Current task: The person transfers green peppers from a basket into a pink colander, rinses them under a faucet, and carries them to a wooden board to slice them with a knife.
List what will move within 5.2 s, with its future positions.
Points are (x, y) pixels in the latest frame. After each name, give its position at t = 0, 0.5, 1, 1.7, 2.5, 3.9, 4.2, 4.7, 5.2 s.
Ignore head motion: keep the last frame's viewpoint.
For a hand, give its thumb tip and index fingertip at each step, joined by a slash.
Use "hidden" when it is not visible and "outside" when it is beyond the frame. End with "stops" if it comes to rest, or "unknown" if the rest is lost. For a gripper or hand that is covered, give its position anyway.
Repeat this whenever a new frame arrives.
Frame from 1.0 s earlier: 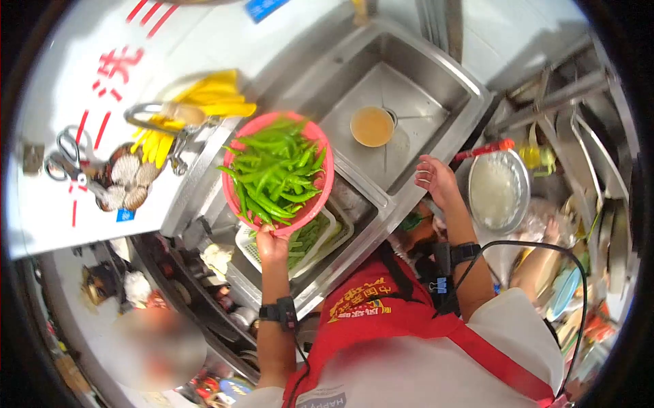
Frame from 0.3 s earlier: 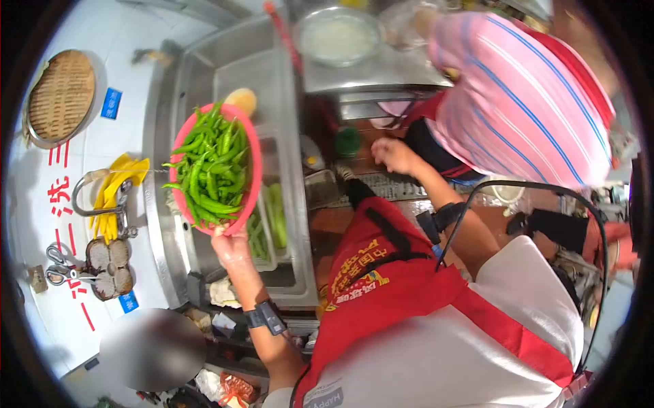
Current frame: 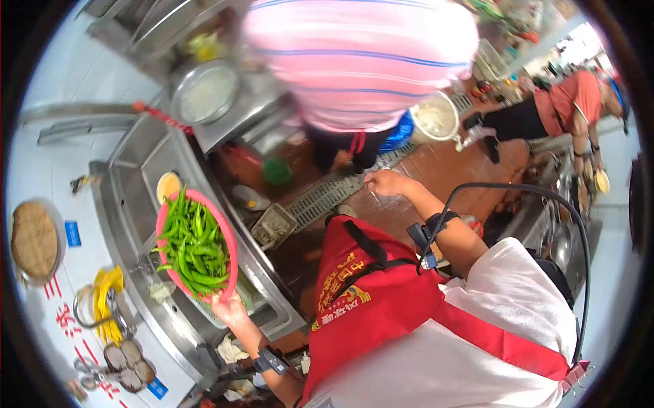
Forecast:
pink colander of green peppers: (196, 246) (249, 249) (276, 251) (328, 223) (454, 223) outside outside stops
left hand: (217, 294)/(208, 284) (270, 296)/(262, 288) (303, 298)/(291, 282) (385, 219)/(374, 211) (478, 243)/(472, 240) (457, 3)/(449, 0) outside outside outside
right hand: (370, 188)/(367, 185) (454, 197)/(448, 195) (491, 168)/(486, 168) (507, 139)/(502, 139) (515, 94)/(511, 95) (480, 10)/(477, 9) (473, 9)/(468, 4) (472, 6)/outside (469, 2)/(466, 2)

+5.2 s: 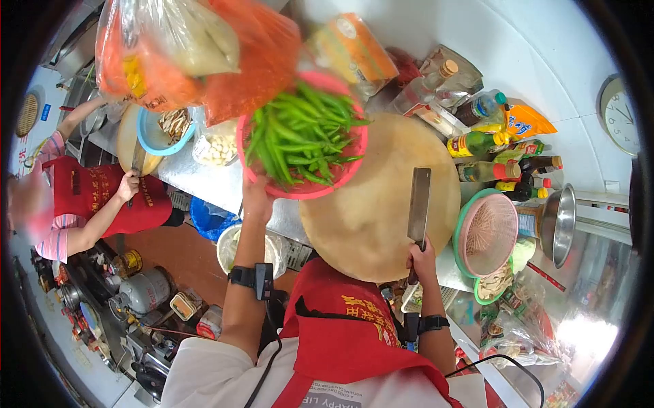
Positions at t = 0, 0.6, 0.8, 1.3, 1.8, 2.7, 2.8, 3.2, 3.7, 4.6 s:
cleaver with dark handle: (419, 211) (419, 210) (418, 210) (415, 209) (412, 211) (414, 205) (413, 203) (407, 202) (404, 205) (409, 210)
single green pepper: hidden hidden hidden hidden (435, 214) (397, 215) (396, 215) stops
left hand: (268, 175)/(260, 154) (251, 173)/(244, 161) (249, 158)/(250, 143) (296, 133)/(300, 120) (382, 211)/(386, 203) (372, 229)/(365, 227) (372, 232)/(367, 227) (370, 232)/(368, 226) (371, 231)/(369, 226) (383, 227)/(379, 226)
right hand: (412, 244)/(413, 235) (412, 245)/(413, 233) (411, 245)/(413, 232) (406, 247)/(414, 230) (407, 241)/(412, 228) (421, 228)/(408, 232) (417, 227)/(407, 226) (410, 231)/(405, 225) (407, 233)/(400, 229) (408, 239)/(402, 233)

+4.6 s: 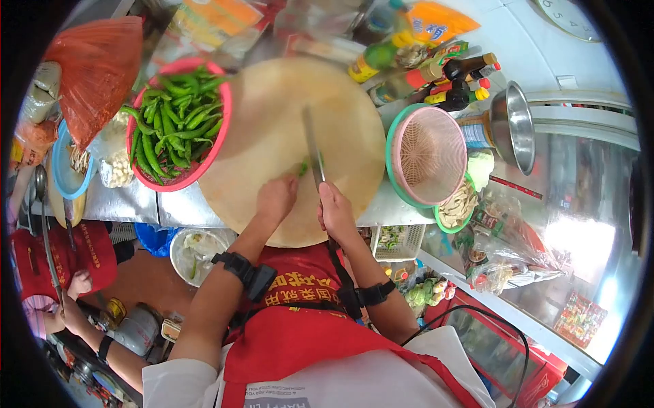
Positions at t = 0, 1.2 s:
cleaver with dark handle: (315, 153) (328, 152)
single green pepper: (302, 169) (313, 160)
left hand: (295, 182)/(291, 183) (253, 208)/(251, 206)
right hand: (322, 186)/(317, 182) (342, 181)/(334, 192)

